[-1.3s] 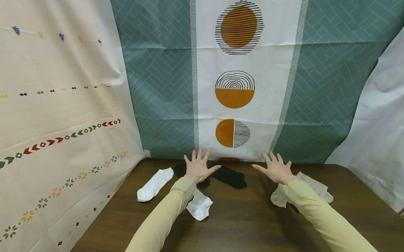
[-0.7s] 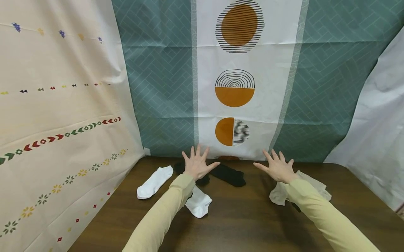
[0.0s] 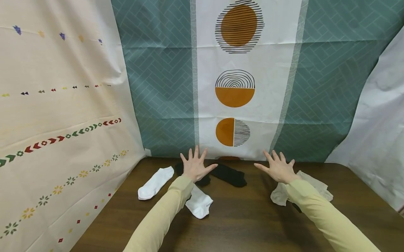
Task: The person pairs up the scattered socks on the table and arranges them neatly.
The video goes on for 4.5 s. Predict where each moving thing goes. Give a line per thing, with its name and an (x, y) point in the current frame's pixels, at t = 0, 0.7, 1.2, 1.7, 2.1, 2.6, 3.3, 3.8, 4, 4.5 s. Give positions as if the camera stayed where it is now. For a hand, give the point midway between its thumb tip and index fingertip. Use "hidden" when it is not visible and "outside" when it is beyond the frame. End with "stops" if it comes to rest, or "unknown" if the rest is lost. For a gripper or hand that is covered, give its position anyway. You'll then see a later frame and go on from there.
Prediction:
right hand: (259, 158) (259, 157) (261, 154) (258, 154) (257, 156) (254, 163) (247, 173) (247, 175) (247, 176) (244, 180)

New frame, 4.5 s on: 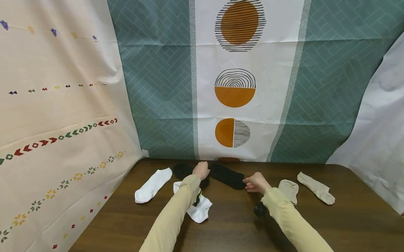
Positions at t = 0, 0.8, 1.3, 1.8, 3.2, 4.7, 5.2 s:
black ankle sock: (227, 177) (227, 177) (228, 177) (231, 179) (239, 183) (242, 187) (243, 191)
left hand: (207, 170) (209, 170) (208, 170) (210, 169) (217, 171) (217, 182) (217, 187)
right hand: (244, 182) (242, 181) (244, 181) (247, 181) (256, 182) (262, 186) (262, 189)

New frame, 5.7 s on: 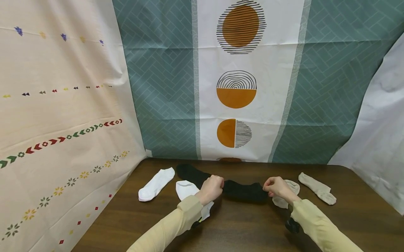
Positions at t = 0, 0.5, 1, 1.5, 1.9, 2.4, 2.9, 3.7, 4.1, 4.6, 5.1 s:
black ankle sock: (244, 192) (242, 194) (242, 194) (242, 194) (243, 193) (245, 192) (248, 195) (239, 202) stops
left hand: (219, 188) (218, 190) (218, 193) (217, 193) (217, 193) (217, 193) (216, 191) (212, 188) (206, 183) (197, 180) (193, 179)
right hand: (263, 190) (263, 191) (263, 193) (263, 194) (263, 194) (263, 193) (264, 191) (263, 189) (261, 187) (257, 186) (250, 185)

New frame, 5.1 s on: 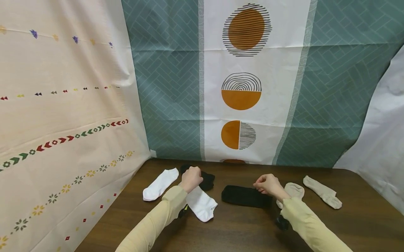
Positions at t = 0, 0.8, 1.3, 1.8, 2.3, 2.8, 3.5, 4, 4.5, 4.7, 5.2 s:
left hand: (197, 179) (189, 179) (185, 176) (182, 175) (179, 174) stops
right hand: (254, 186) (243, 185) (236, 184) (229, 183) (224, 182) (219, 182) (216, 184) (214, 185) (213, 185) stops

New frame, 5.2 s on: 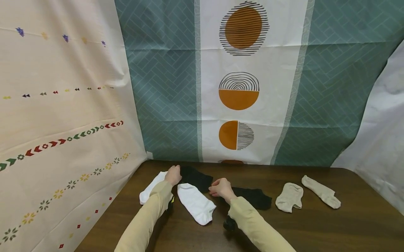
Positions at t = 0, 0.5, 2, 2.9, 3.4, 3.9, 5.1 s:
black ankle sock: (196, 178) (196, 179) (197, 180) (201, 181) (203, 180) (207, 178) (219, 172)
left hand: (178, 173) (179, 175) (182, 173) (184, 172) (186, 171) (188, 170) (196, 169)
right hand: (208, 188) (208, 188) (209, 185) (214, 183) (217, 181) (222, 178) (238, 174)

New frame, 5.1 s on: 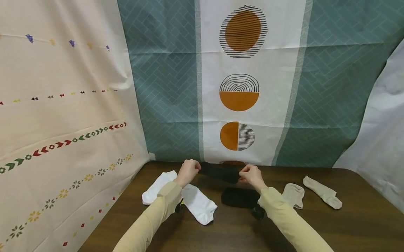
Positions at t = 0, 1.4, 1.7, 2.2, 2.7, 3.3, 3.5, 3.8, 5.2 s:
black ankle sock: (220, 172) (234, 178) (236, 178) (242, 181) (244, 184) (247, 186) (248, 188) (249, 189) (250, 196)
left hand: (197, 170) (212, 172) (214, 173) (218, 176) (221, 179) (224, 183) (225, 184) (227, 186) (227, 193)
right hand: (239, 175) (253, 175) (256, 175) (261, 178) (265, 182) (268, 183) (269, 184) (269, 186) (272, 193)

